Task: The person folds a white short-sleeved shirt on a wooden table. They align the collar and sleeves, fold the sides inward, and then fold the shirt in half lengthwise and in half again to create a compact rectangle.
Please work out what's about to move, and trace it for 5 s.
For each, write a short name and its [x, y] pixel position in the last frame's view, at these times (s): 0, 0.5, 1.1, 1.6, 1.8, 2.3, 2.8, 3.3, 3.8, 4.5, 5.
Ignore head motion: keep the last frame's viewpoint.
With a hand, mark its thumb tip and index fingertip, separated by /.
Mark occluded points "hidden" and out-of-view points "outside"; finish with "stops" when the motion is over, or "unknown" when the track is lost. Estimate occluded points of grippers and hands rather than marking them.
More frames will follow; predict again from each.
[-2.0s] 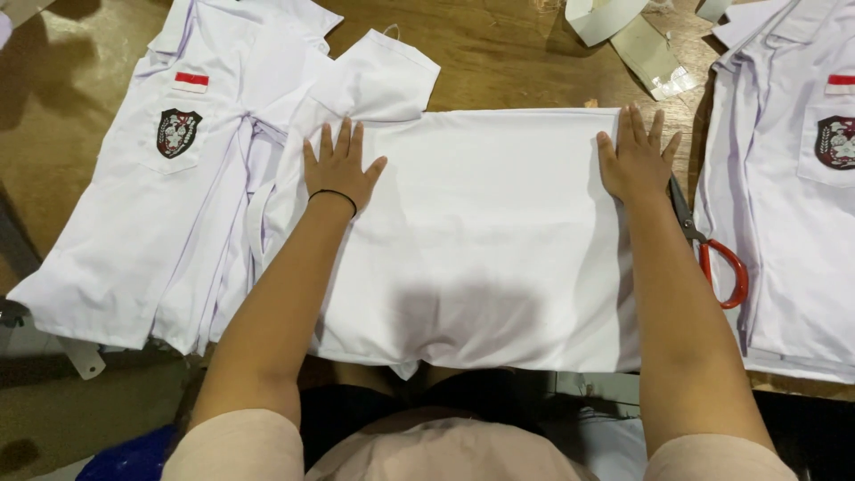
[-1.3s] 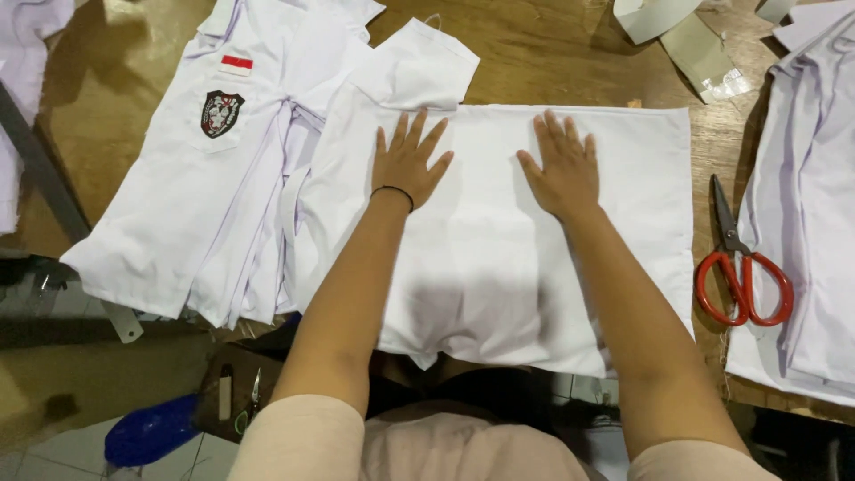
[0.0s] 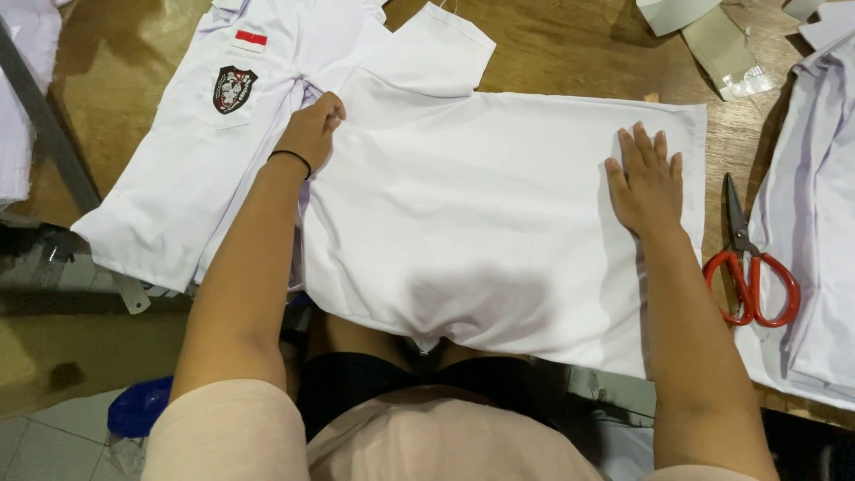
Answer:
left hand: [324, 122]/[339, 118] [465, 209]/[479, 181] [388, 249]/[394, 223] [339, 294]/[331, 286] [341, 288]/[318, 278] [315, 280]/[315, 286] [321, 286]/[314, 289] [498, 251]/[497, 219] [433, 250]/[421, 211] [404, 246]/[391, 206] [405, 248]/[392, 208]
right hand: [613, 160]/[624, 132] [494, 230]/[500, 192] [640, 285]/[657, 254] [691, 339]/[700, 357] [705, 339]/[709, 349] [733, 333]/[738, 343] [735, 338]/[749, 333] [498, 260]/[504, 225] [606, 276]/[629, 244] [433, 263]/[446, 219] [507, 241]/[531, 204]

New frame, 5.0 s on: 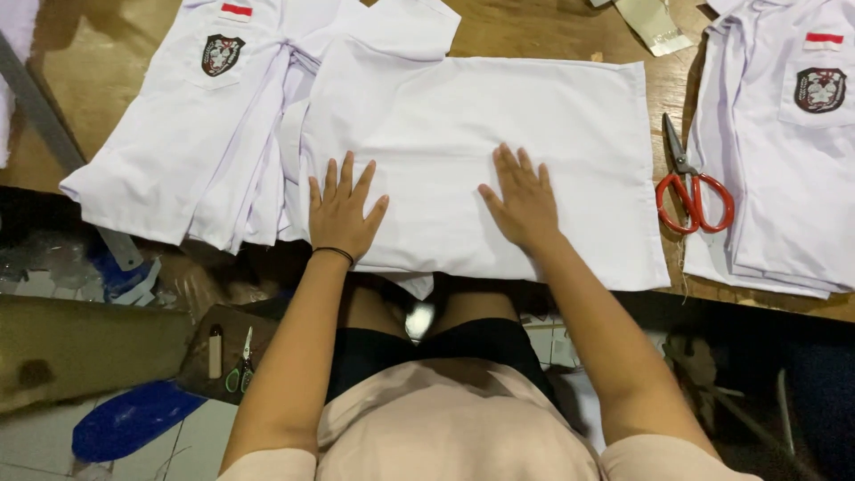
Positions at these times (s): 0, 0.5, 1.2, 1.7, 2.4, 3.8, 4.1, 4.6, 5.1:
white short-sleeved shirt: [474, 166] [474, 166] [474, 166] [474, 166] [474, 166] [463, 147] [475, 129] stops
left hand: [387, 197]/[372, 165] [387, 199]/[372, 168] [378, 204]/[366, 172] [325, 242]/[308, 205] [331, 276]/[308, 251] [299, 201]/[307, 174] [316, 131]/[314, 100] [340, 130]/[314, 79] [323, 149]/[297, 128]
right hand: [479, 186]/[497, 155] [597, 164]/[626, 147] [516, 166]/[533, 139] [552, 158]/[568, 133] [551, 205]/[547, 188] [694, 194]/[691, 194] [667, 140]/[666, 150] [635, 123]/[644, 132] [640, 156]/[658, 132]

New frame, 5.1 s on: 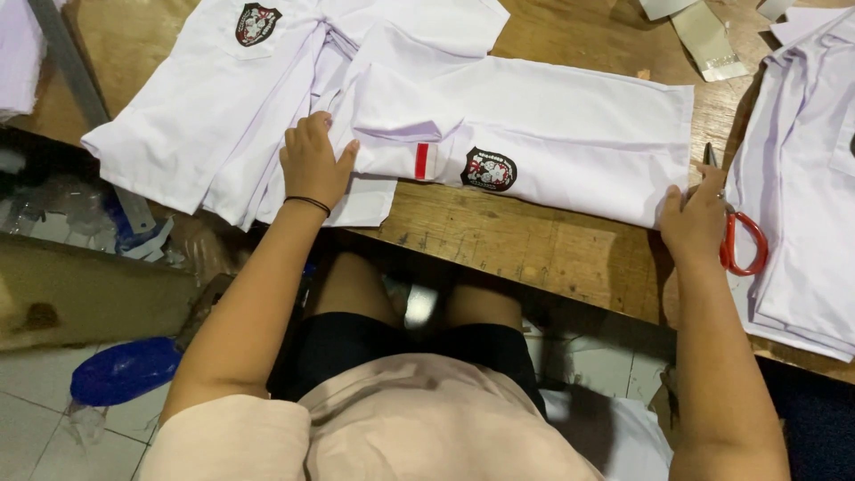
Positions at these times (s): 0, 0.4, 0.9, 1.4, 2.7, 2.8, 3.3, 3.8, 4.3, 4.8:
white short-sleeved shirt: [510, 136] [509, 137] [497, 148] [495, 155] [496, 153] [496, 154] [498, 154] [519, 154] stops
left hand: [352, 144]/[329, 120] [340, 138]/[329, 117] [313, 184]/[326, 173] [311, 190]/[326, 182] [340, 178]/[337, 166] [354, 175]/[343, 165] [383, 100]/[378, 92] [450, 193]/[460, 160] [421, 187]/[410, 151] [399, 194]/[381, 155]
right hand: [675, 191]/[698, 169] [688, 190]/[699, 171] [681, 219]/[689, 198] [668, 241]/[664, 220] [617, 231]/[622, 214] [581, 230]/[581, 212] [533, 224]/[532, 213] [454, 206]/[456, 179] [538, 213]/[557, 185] [619, 232]/[662, 202]

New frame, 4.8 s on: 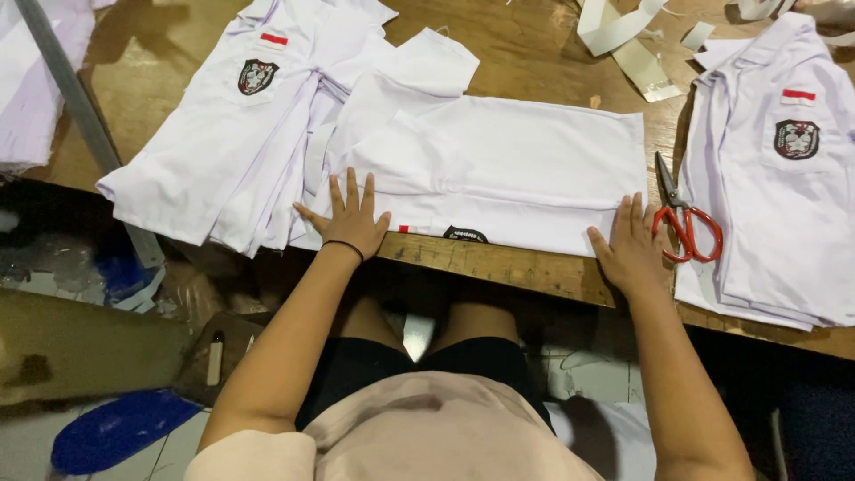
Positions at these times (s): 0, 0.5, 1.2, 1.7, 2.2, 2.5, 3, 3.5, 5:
left hand: [387, 210]/[369, 178] [465, 219]/[458, 188] [441, 205]/[423, 171] [433, 204]/[417, 171] [426, 207]/[414, 175] [424, 208]/[413, 175] [423, 206]/[413, 174] [422, 206]/[412, 174] [421, 193]/[417, 162]
right hand: [588, 229]/[622, 201] [469, 235]/[474, 204] [600, 228]/[620, 203] [557, 227]/[579, 191] [558, 228]/[564, 201] [557, 227]/[562, 201] [557, 224]/[563, 199] [557, 224]/[563, 197] [534, 197]/[552, 165]

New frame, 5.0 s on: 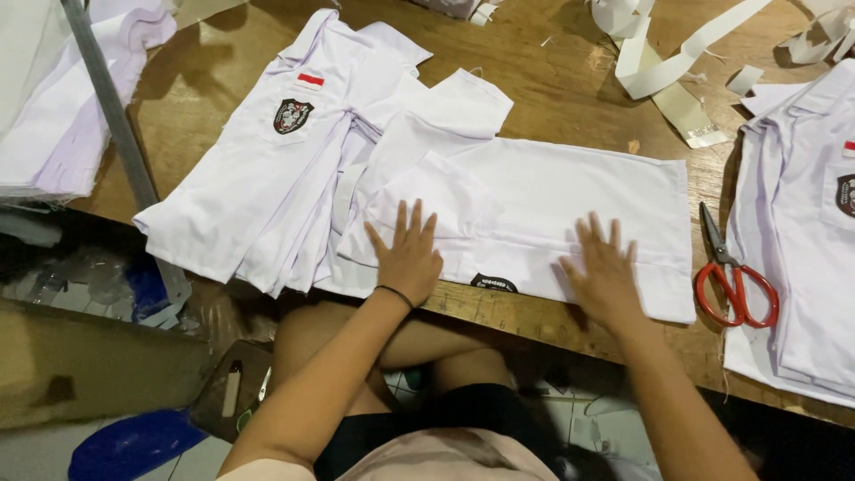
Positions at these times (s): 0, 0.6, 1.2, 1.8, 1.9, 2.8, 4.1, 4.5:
white short-sleeved shirt: [514, 219] [514, 219] [514, 219] [535, 233] [536, 234] [536, 227] stops
left hand: [437, 251]/[434, 217] [475, 247]/[470, 211] [457, 246]/[444, 210] [442, 235]/[435, 201] [441, 233]/[433, 199] [429, 225]/[430, 222] [406, 209]/[401, 193] [400, 208]/[400, 189]
right hand: [556, 262]/[575, 226] [526, 267]/[535, 238] [642, 273]/[660, 246] [473, 206]/[489, 193] [475, 205]/[486, 195] [482, 216]/[485, 210] [480, 232]/[465, 218] [477, 243]/[462, 220]

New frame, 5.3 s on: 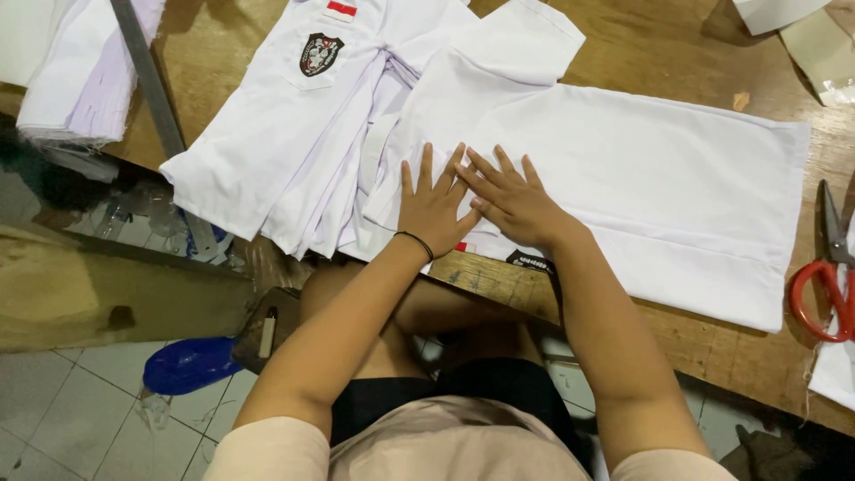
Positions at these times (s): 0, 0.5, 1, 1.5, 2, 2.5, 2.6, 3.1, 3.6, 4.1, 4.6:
white short-sleeved shirt: [583, 190] [583, 190] [583, 190] [583, 190] [579, 199] [572, 206] [570, 213] [573, 216] [575, 216] [579, 209] [580, 207]
left hand: [482, 209]/[474, 163] [484, 219]/[458, 157] [493, 204]/[484, 166] [457, 115]/[453, 81] [455, 65]/[439, 58] [441, 76]/[426, 90] [435, 95]/[426, 108] [429, 132]/[407, 142] [429, 149]/[407, 157] [441, 158]/[440, 120] [437, 133]/[432, 111]
right hand: [473, 201]/[459, 171] [508, 217]/[504, 183] [516, 235]/[514, 197] [740, 165]/[737, 148] [747, 143]/[750, 114] [776, 175]/[768, 166] [777, 188]/[766, 176] [756, 232]/[749, 223] [754, 244]/[743, 230] [704, 204]/[711, 183] [580, 174]/[595, 153]

